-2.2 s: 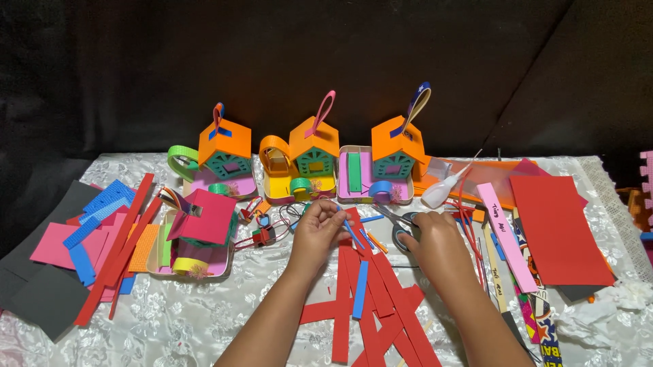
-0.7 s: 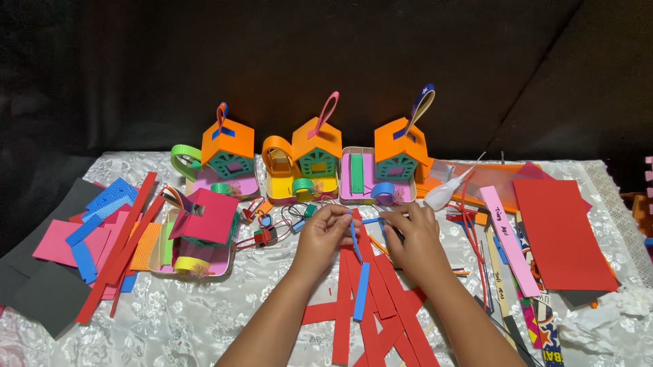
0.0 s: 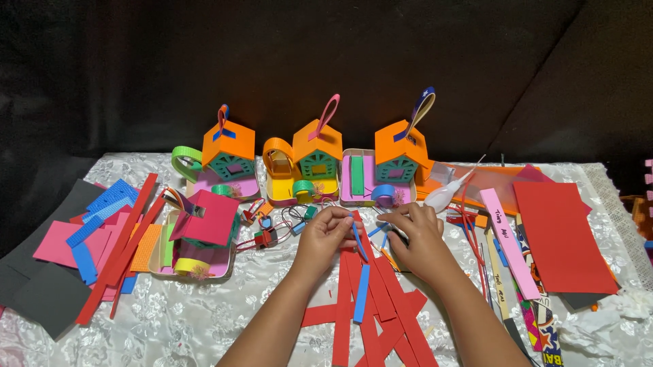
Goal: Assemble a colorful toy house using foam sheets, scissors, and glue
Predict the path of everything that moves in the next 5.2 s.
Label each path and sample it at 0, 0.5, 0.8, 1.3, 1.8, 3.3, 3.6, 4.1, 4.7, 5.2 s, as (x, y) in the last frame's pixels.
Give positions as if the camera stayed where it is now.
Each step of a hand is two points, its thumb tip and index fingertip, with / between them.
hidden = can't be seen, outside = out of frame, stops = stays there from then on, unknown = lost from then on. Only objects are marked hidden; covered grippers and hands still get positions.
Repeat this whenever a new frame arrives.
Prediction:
long thin blue foam strip: (359, 242) (358, 243) (357, 245) (356, 245) (358, 244) (361, 252) stops
short blue foam strip: (385, 240) (385, 240) (385, 242) (383, 239) (383, 239) (372, 232) stops
left hand: (350, 219)/(353, 214) (350, 220)/(353, 215) (350, 220)/(353, 215) (350, 220)/(353, 216) (351, 221)/(353, 215) (362, 233)/(365, 223) stops
right hand: (390, 235)/(382, 220) (409, 242)/(396, 221) (397, 243)/(386, 237) (397, 230)/(389, 224) (392, 236)/(396, 233) (389, 235)/(388, 225) (382, 238)/(382, 230) stops

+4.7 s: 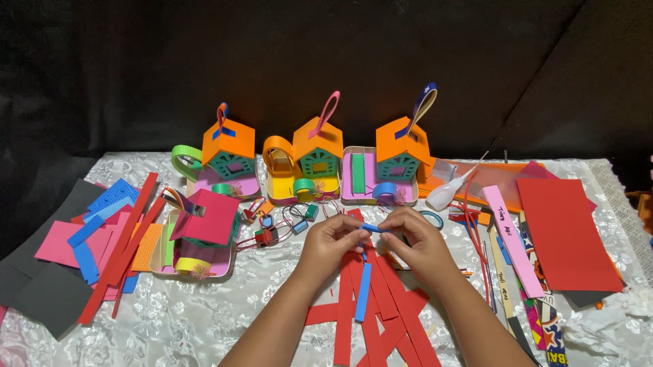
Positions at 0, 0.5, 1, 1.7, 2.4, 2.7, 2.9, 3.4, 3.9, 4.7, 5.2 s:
long thin blue foam strip: (363, 253) (365, 254) (364, 254) (365, 254) (366, 253) (366, 253) (365, 253) (365, 251) (370, 254) (370, 247) (373, 243)
thin orange foam strip: (395, 261) (395, 261) (395, 261) (395, 261) (395, 261) (395, 261) (395, 261) (395, 261) (403, 246) (418, 221) (415, 214)
left hand: (366, 233)/(369, 226) (367, 232)/(370, 222) (365, 233)/(369, 223) (361, 228)/(364, 223) (372, 238)/(374, 227) (370, 236)/(372, 227) (371, 236)/(372, 227) (353, 234)/(369, 242) (363, 252)/(372, 251) (354, 237)/(360, 236) (355, 235)/(359, 236)
right hand: (382, 235)/(379, 228) (382, 237)/(379, 228) (381, 237)/(376, 229) (381, 238)/(378, 229) (381, 242)/(376, 231) (382, 238)/(380, 222) (380, 237)/(378, 227) (396, 228)/(392, 225) (387, 255)/(389, 251) (417, 211)/(416, 206) (417, 212)/(414, 207)

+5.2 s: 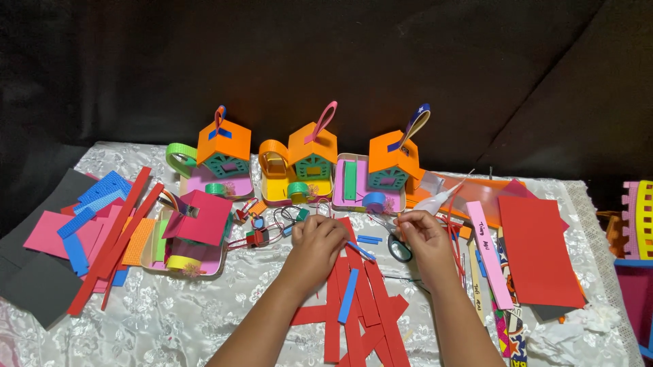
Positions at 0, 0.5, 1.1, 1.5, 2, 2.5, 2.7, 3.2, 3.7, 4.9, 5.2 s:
scissors: (397, 244) (397, 244) (397, 244) (397, 244) (397, 244) (397, 244) (397, 244) (397, 244) (397, 244) (390, 236) (380, 246)
long thin blue foam strip: (360, 251) (356, 242) (362, 238) (362, 238) (363, 244) (374, 248) (375, 248) (373, 244) (364, 238) (353, 212) (357, 215)
thin orange foam strip: (401, 230) (382, 242) (384, 239) (375, 236) (358, 238) (358, 239) (358, 238) (360, 235) (356, 238) (339, 218) (343, 220)
left hand: (344, 242)/(348, 243) (356, 244)/(359, 235) (354, 241)/(356, 229) (356, 243)/(359, 233) (357, 244)/(359, 234) (359, 246)/(360, 236) (355, 241)/(357, 233) (350, 236)/(351, 227) (355, 244)/(358, 233) (331, 219)/(333, 216) (334, 222)/(336, 220)
right hand: (404, 224)/(402, 219) (374, 248)/(375, 238) (377, 245)/(380, 235) (374, 241)/(374, 234) (364, 246)/(361, 242) (363, 247)/(359, 242) (362, 249)/(359, 237) (366, 247)/(367, 236) (370, 244)/(368, 239) (399, 255)/(396, 238) (375, 264)/(377, 253)

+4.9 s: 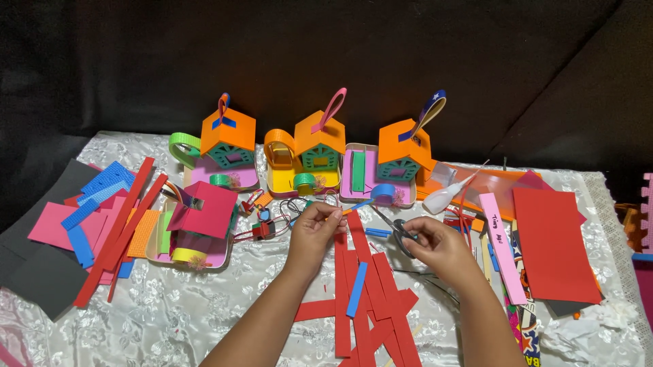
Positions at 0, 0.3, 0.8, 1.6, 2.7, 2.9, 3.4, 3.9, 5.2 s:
scissors: (399, 230) (388, 241) (381, 245) (380, 247) (403, 229) (409, 226) (422, 224) (435, 223) (435, 223)
long thin blue foam strip: (360, 205) (365, 208) (372, 216) stops
thin orange foam strip: (346, 212) (351, 214) (356, 219) (356, 219) (357, 218) (357, 218) (362, 235) (376, 234) (380, 236)
left hand: (338, 212)/(340, 209) (341, 215)/(343, 213) (347, 219)/(350, 216) (348, 220)/(351, 217) (352, 221)/(353, 218) (350, 220)/(352, 217) (365, 235)/(367, 222) (356, 228)/(365, 222) (352, 243)/(364, 243)
right hand: (407, 249)/(404, 232) (382, 258)/(384, 246) (375, 255)/(375, 257) (374, 254)/(376, 262) (408, 243)/(409, 230) (415, 236)/(419, 220) (400, 235)/(405, 222) (381, 242)/(384, 236) (390, 237)/(392, 234)

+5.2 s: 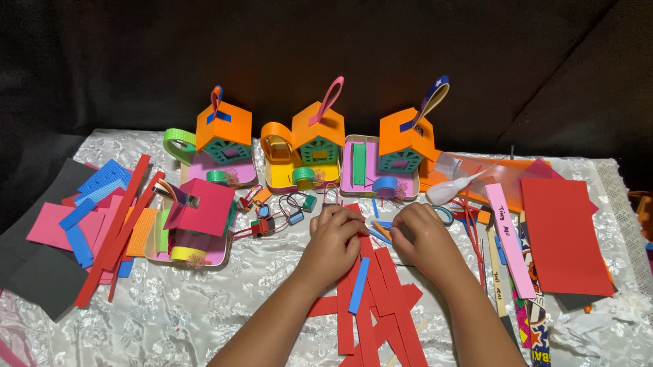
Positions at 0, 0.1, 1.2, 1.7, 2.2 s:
left hand: (353, 238)/(366, 238) (353, 238)/(367, 237) (352, 232)/(368, 224) (351, 225)/(366, 217) (348, 223)/(363, 215)
right hand: (393, 230)/(394, 227) (402, 228)/(403, 227) (394, 228)/(393, 224) (382, 224)/(375, 219) (382, 229)/(371, 218)

